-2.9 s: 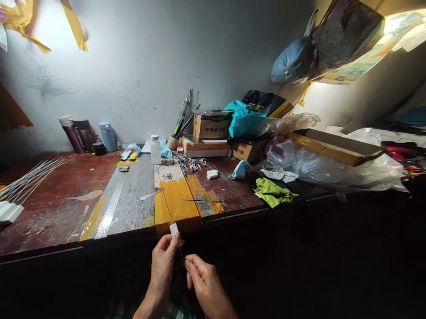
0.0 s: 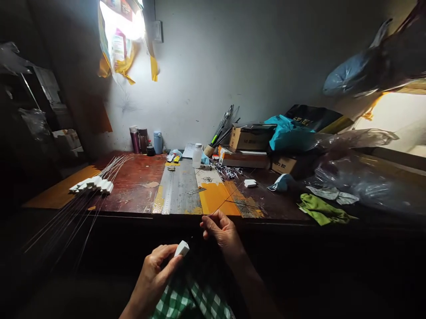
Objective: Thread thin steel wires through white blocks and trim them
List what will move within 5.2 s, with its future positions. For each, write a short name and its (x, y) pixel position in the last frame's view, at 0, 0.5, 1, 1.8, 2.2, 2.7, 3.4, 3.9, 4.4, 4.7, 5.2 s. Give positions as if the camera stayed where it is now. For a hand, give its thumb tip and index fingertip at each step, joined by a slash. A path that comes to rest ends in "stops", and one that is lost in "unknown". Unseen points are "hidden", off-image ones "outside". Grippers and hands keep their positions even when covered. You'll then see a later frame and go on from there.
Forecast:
white rectangular block: (182, 250) (189, 249) (194, 245) (211, 227) (212, 228) (192, 224) (162, 227) (162, 231) (163, 226) (166, 215) (172, 205)
long thin steel wire: (198, 228) (209, 225) (208, 230) (215, 214) (215, 215) (197, 209) (165, 215) (164, 218) (165, 215) (167, 208) (180, 192)
left hand: (182, 255)/(187, 251) (189, 253)/(192, 251) (196, 248)/(199, 247) (213, 227)/(214, 237) (214, 228)/(214, 237) (193, 226)/(194, 231) (164, 225)/(163, 240) (165, 227)/(164, 243) (166, 222)/(165, 235) (168, 216)/(167, 228) (174, 207)/(173, 213)
right hand: (203, 216)/(207, 223) (209, 215)/(215, 224) (212, 219)/(206, 220) (219, 194)/(218, 195) (216, 196)/(219, 197) (209, 188)/(210, 192) (170, 201)/(168, 199) (167, 203)/(167, 202) (166, 203)/(166, 205) (167, 203)/(165, 204) (183, 181)/(178, 185)

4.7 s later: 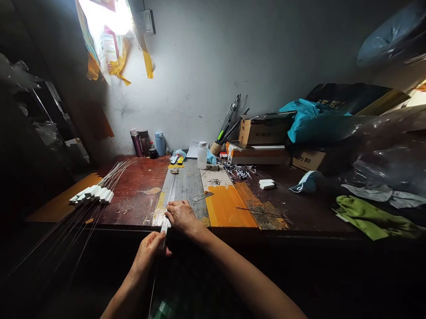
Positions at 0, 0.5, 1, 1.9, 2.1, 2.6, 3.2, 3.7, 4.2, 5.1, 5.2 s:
white rectangular block: (164, 229) (168, 221) (166, 243) (161, 245) (160, 246) (161, 240) (159, 237) (168, 233) (258, 242) (257, 262) (257, 262)
long thin steel wire: (166, 220) (177, 204) (175, 222) (164, 225) (164, 227) (164, 222) (163, 224) (174, 217) (230, 240) (236, 240) (236, 240)
left hand: (166, 231)/(167, 244) (170, 224)/(171, 229) (166, 246)/(167, 255) (161, 240)/(162, 255) (161, 240)/(162, 256) (162, 236)/(162, 249) (161, 232)/(162, 242) (164, 230)/(170, 232) unknown
right hand: (167, 213)/(165, 214) (180, 191)/(176, 194) (175, 204)/(182, 212) (175, 211)/(171, 207) (172, 213)/(168, 207) (169, 212)/(164, 213) (172, 213)/(163, 206) (183, 207)/(177, 211) (301, 245)/(289, 243) (291, 300)/(283, 292) (289, 300)/(282, 293)

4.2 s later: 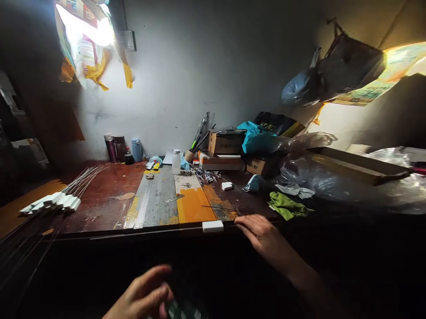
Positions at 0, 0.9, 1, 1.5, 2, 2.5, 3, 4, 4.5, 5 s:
white rectangular block: (213, 227) (214, 245) (214, 245) (212, 248) hidden hidden hidden hidden hidden hidden
long thin steel wire: (193, 229) (200, 230) (200, 230) (199, 229) (138, 211) (127, 215) (125, 212) (135, 211) stops
right hand: (239, 224)/(232, 224) (235, 268)/(230, 264) (234, 269)/(230, 265) (228, 273)/(225, 280) unknown

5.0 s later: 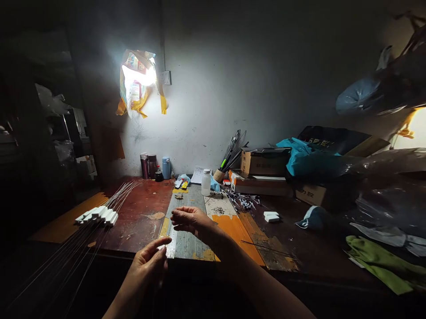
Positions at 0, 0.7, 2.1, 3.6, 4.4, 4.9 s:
white rectangular block: hidden hidden (159, 257) (159, 281) (171, 293) (174, 299)
long thin steel wire: (168, 243) (177, 241) (164, 238) (163, 260) (181, 270) (189, 274)
flat metal cutting blade: hidden hidden hidden (203, 226) (191, 252) (192, 250)
left hand: (167, 245)/(171, 239) (181, 249)/(181, 253) (164, 264)/(159, 257) (161, 289)/(160, 283) (168, 299)/(175, 287) (167, 305)/(171, 296)
right hand: (175, 211)/(173, 215) (174, 221)/(174, 222) unknown

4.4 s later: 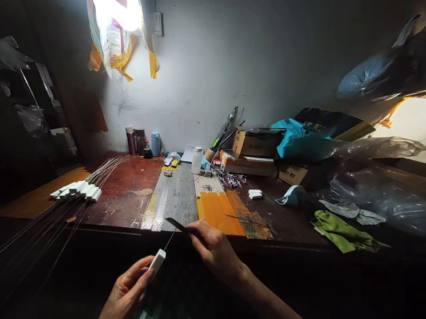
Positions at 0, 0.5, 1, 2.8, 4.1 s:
white rectangular block: (157, 262) (161, 267) (159, 267) (151, 255) (166, 270)
long thin steel wire: (168, 242) (176, 245) (175, 244) (159, 237) (182, 243)
flat metal cutting blade: (178, 226) (180, 224) (179, 228) hidden (192, 202)
left hand: (154, 268)/(161, 256) (153, 273)/(157, 263) (149, 277)/(152, 276) (153, 258)/(155, 250) (166, 256)/(175, 262)
right hand: (192, 235)/(184, 231) (186, 233)/(182, 231) (192, 239)/(185, 237) (183, 259)/(175, 254) (249, 232)/(241, 228)

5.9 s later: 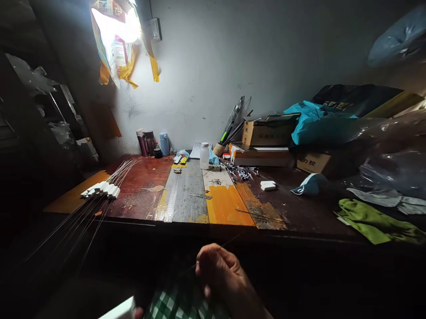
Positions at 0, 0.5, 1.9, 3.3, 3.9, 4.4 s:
white rectangular block: hidden hidden (160, 245) (165, 230) (166, 230) (159, 222)
long thin steel wire: (186, 270) (180, 238) (166, 223) (169, 209) (170, 209) (163, 206)
right hand: (210, 246)/(197, 258) (195, 222)/(187, 220) (176, 215)/(172, 209) (169, 211)/(167, 205) (170, 211)/(166, 204) (185, 200)/(184, 187)

